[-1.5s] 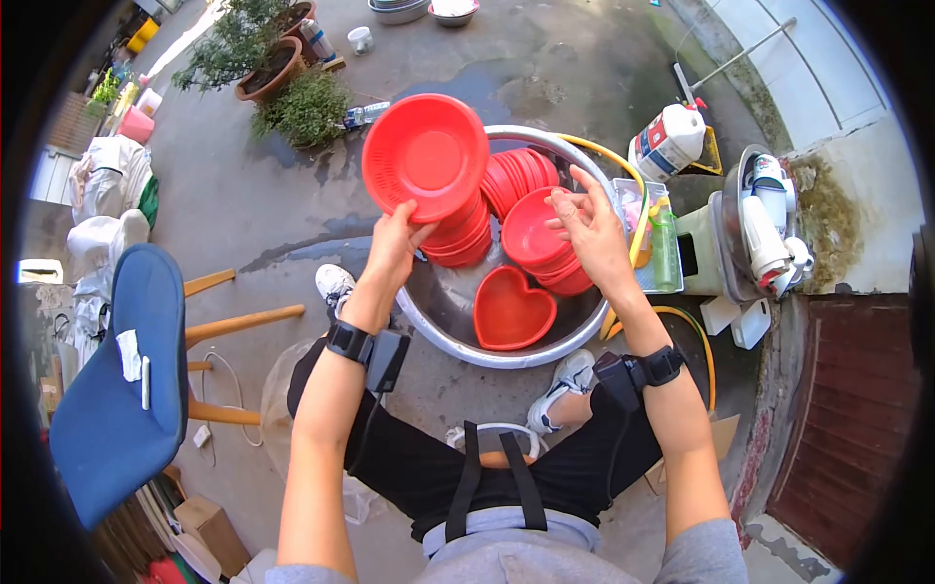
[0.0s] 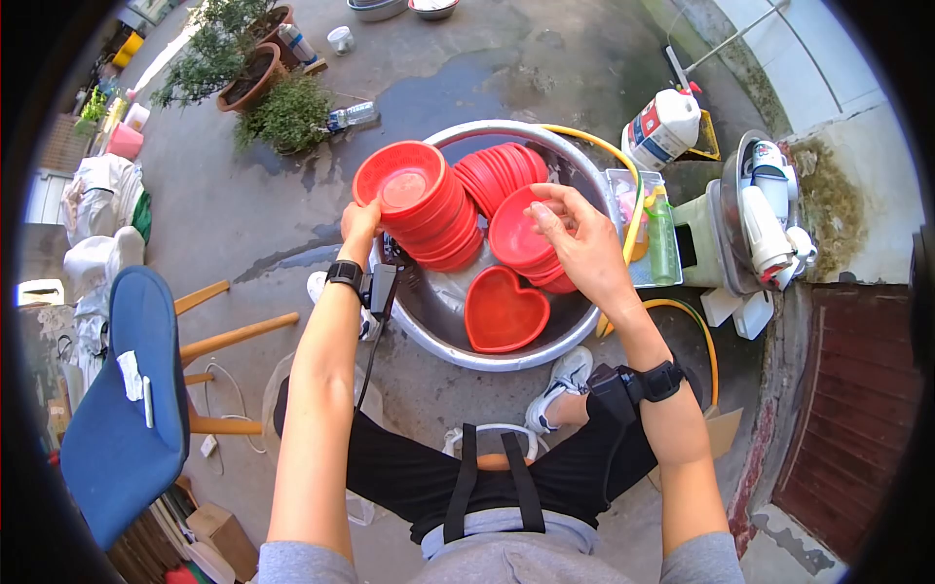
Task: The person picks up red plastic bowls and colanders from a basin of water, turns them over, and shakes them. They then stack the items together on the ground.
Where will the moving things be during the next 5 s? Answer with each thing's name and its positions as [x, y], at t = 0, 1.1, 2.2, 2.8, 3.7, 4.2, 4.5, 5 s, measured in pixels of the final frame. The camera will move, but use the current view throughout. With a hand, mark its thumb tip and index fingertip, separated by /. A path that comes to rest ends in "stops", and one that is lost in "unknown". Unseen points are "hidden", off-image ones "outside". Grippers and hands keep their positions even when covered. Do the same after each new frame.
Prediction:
red plastic mesh colander: [400, 181] [517, 166] [522, 163] [522, 164] [521, 190] [534, 153] [563, 146] [521, 187]
stack of red plastic colanders: hidden [406, 187] [400, 183] [390, 170] [369, 200] [422, 226] [455, 228] [452, 252]
left hand: [376, 200]/[369, 209] [414, 226]/[410, 206] [417, 215]/[417, 204] [381, 183]/[374, 176] [339, 199]/[331, 197] [397, 231]/[385, 226] [454, 253]/[434, 240] [430, 232]/[423, 233]
right hand: [537, 209]/[536, 192] [546, 193]/[573, 163] [550, 190]/[579, 159] [550, 191]/[578, 161] [556, 209]/[575, 176] [574, 205]/[538, 202] [560, 202]/[511, 202] [576, 205]/[548, 198]

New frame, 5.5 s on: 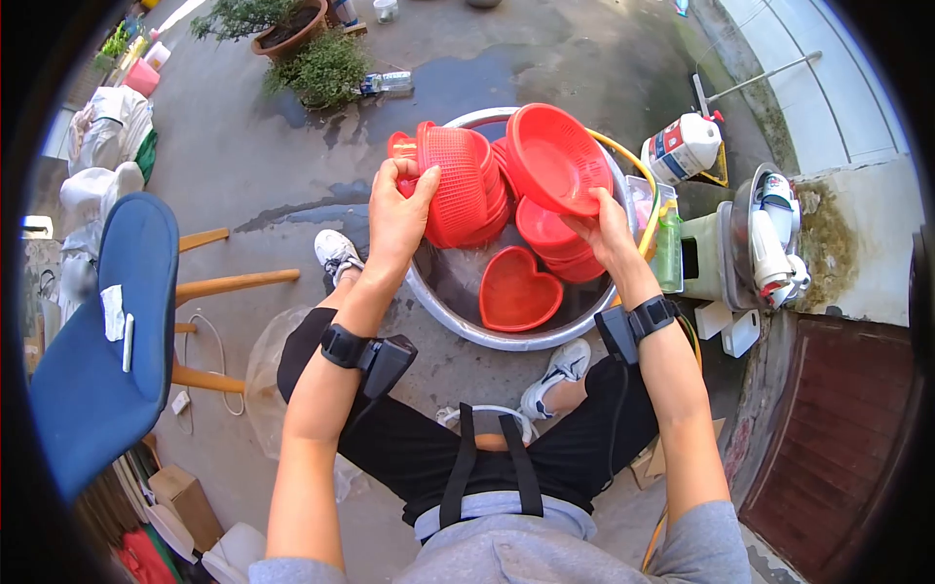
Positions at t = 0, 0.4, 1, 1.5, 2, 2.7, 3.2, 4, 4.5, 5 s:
red plastic mesh colander: [558, 161] [533, 212] [547, 188] [529, 186] [522, 194] [519, 208] [522, 209] [597, 185] [609, 199] [591, 239]
stack of red plastic colanders: [450, 184] [439, 188] [505, 167] [513, 169] [486, 206] [482, 219] [485, 220] [497, 220] [511, 235] [506, 257]
left hand: [433, 169]/[421, 169] [432, 177]/[418, 179] [527, 228]/[516, 206] [541, 248]/[539, 204] [458, 180]/[453, 169] [450, 187]/[443, 178] [445, 185]/[436, 176] [453, 194]/[443, 171] [468, 199]/[464, 173] [479, 215]/[478, 192]
right hand: [591, 190]/[576, 186] [561, 205]/[589, 195] [556, 174]/[564, 168] [596, 168]/[563, 158] [525, 275]/[572, 163] [530, 279]/[541, 233] [548, 275]/[556, 266] [602, 226]/[628, 193] [616, 225]/[645, 165] [611, 247]/[593, 226]

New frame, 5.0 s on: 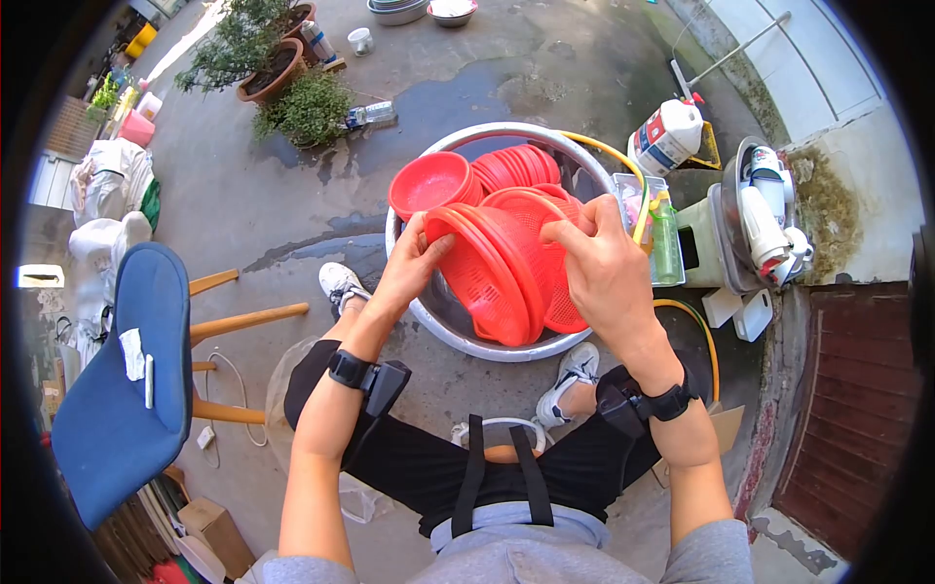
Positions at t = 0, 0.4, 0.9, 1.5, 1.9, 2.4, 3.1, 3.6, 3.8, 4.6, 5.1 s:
red plastic mesh colander: [544, 245] [539, 229] [528, 197] [518, 207] [518, 207] [518, 207] [518, 207] [518, 207] [518, 207] hidden hidden
stack of red plastic colanders: [485, 272] [484, 265] [408, 198] [457, 245] [468, 249] [465, 239] [413, 204] [430, 202] [421, 198] [515, 221] [486, 177]
red plastic slotted colander: hidden hidden hidden hidden hidden hidden [569, 189] [572, 201] [590, 163] [617, 164] [597, 169]
left hand: [453, 236]/[452, 213] [441, 227]/[439, 207] [390, 211]/[389, 199] [414, 220]/[412, 204] [417, 219]/[411, 205] [410, 216]/[403, 194] [386, 209]/[382, 196] [406, 219]/[402, 216] [404, 215]/[400, 212] [497, 236]/[489, 248] [457, 219]/[464, 214]
right hand: [576, 249]/[553, 231] [570, 252]/[562, 236] [574, 200]/[574, 189] [531, 243]/[528, 229] [537, 265]/[542, 255] [531, 274]/[544, 267] [593, 218]/[608, 213] [608, 216]/[619, 203] [632, 202]/[647, 193] [645, 201]/[662, 202] [619, 205]/[640, 203]

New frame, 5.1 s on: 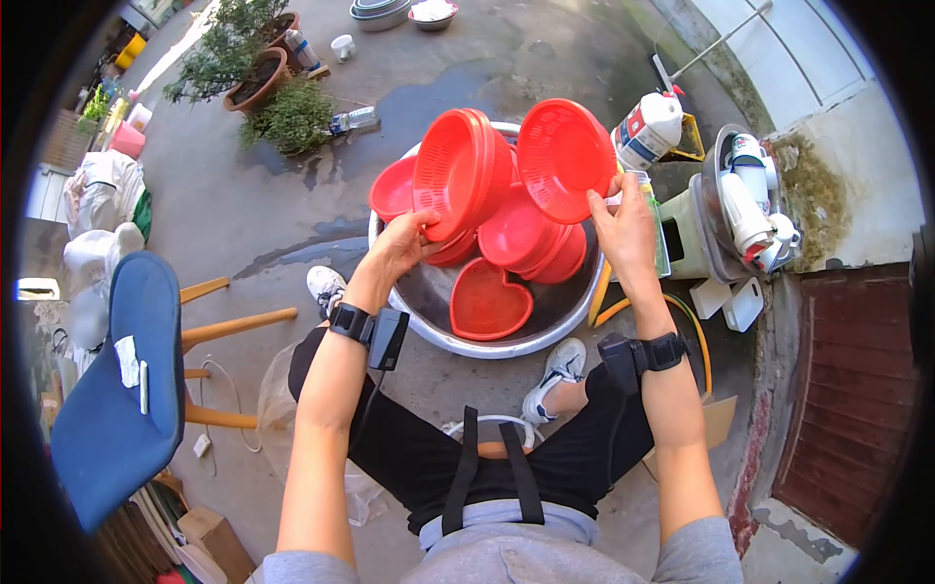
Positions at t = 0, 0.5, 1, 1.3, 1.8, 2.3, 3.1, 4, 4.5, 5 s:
stack of red plastic colanders: [460, 175] [459, 180] [471, 189] [463, 199] [476, 203] [474, 213] [467, 295] [478, 293] [468, 288] [471, 264]
red plastic slotted colander: [567, 161] [539, 149] [516, 195] [503, 198] hidden hidden hidden hidden hidden hidden
left hand: [433, 217]/[440, 212] [431, 220]/[441, 207] [432, 217]/[417, 193] [447, 225]/[438, 205] [445, 225]/[437, 200] [435, 223]/[427, 194] [401, 263]/[375, 225] [404, 252]/[388, 224] [444, 276]/[449, 279] [459, 254]/[467, 254]
right hand: [591, 195]/[612, 192] [561, 192]/[577, 192] [531, 219]/[543, 215] [528, 224]/[535, 218] [528, 216]/[538, 206] [516, 236]/[538, 190] [499, 303]/[509, 271] [508, 297]/[521, 282] [505, 307]/[516, 266] [512, 294]/[499, 245]

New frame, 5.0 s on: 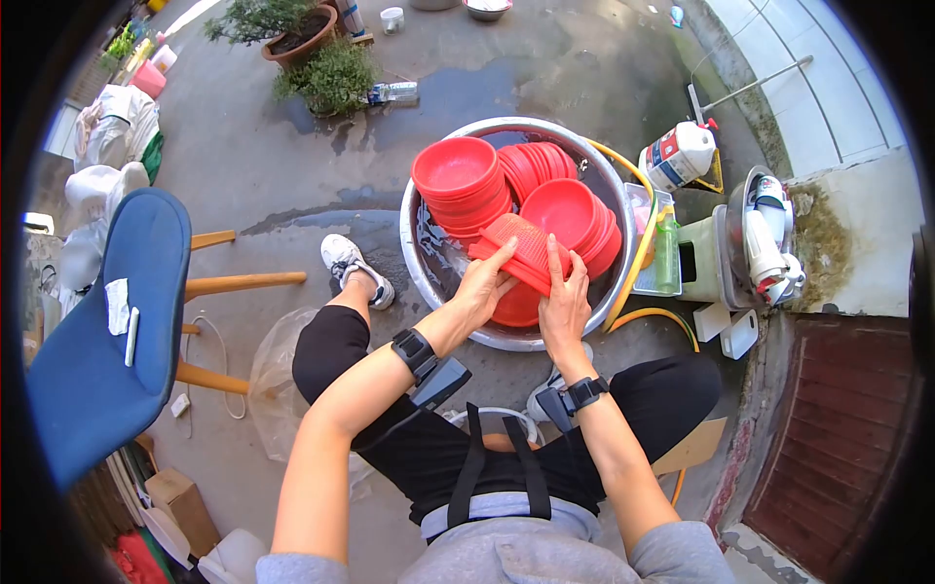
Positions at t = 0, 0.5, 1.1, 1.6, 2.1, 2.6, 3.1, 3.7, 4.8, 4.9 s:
stack of red plastic colanders: [520, 253] [564, 240] [579, 256] [537, 244] [522, 249] [529, 253] [532, 270] [507, 278] [494, 266] [491, 272]
left hand: [512, 240]/[515, 242] [554, 242]/[550, 223] [591, 271]/[580, 230] [536, 254]/[532, 224] [512, 263]/[505, 235] [521, 252]/[521, 232] [511, 256]/[525, 223] [490, 250]/[504, 232] [486, 240]/[483, 210] [486, 245]/[483, 212]
right hand: [552, 289]/[554, 238] [565, 294]/[615, 222] [599, 268]/[608, 205] [561, 245]/[569, 201] [683, 197]/[654, 172] [587, 239]/[597, 202] [638, 221]/[622, 194] [536, 281]/[561, 207] [530, 291]/[536, 282] [541, 278]/[551, 270]

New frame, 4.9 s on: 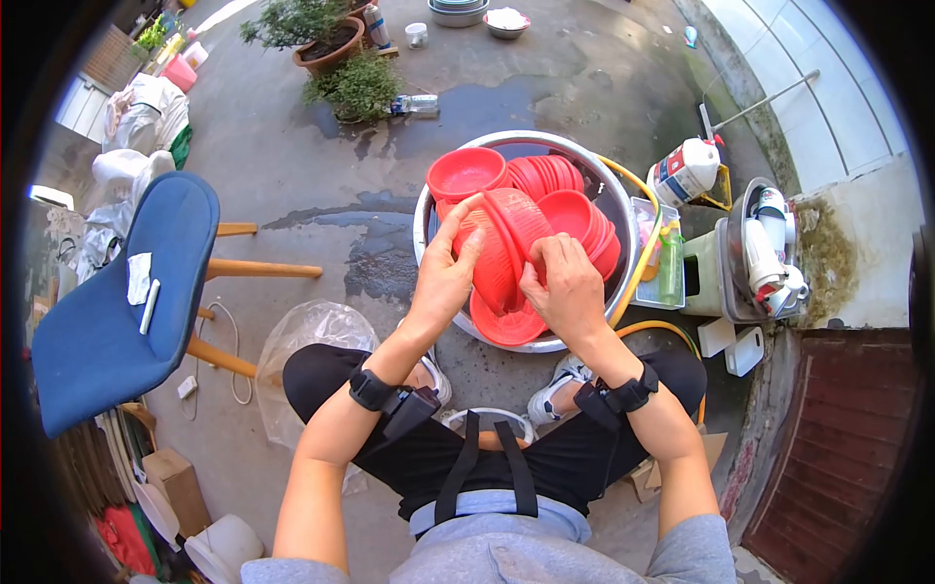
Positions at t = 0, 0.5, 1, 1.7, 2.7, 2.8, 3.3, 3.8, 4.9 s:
stack of red plastic colanders: [485, 257] [478, 259] [480, 251] [479, 248] [497, 245] [498, 246] [443, 245] [503, 246] [530, 250]
left hand: [482, 232]/[481, 204] [484, 241]/[494, 226] [508, 252]/[503, 256] [510, 259]/[503, 258] [490, 244]/[498, 245] [488, 246]/[494, 250] [450, 229]/[435, 227] [517, 309]/[520, 291] [496, 234]/[473, 206]
right hand: [531, 266]/[540, 257] [546, 257]/[558, 248] [518, 279]/[529, 269] [526, 275]/[530, 268] [547, 241]/[564, 208] [533, 253]/[566, 210] [561, 252]/[582, 233] [549, 250]/[559, 233] [581, 266]/[584, 224]

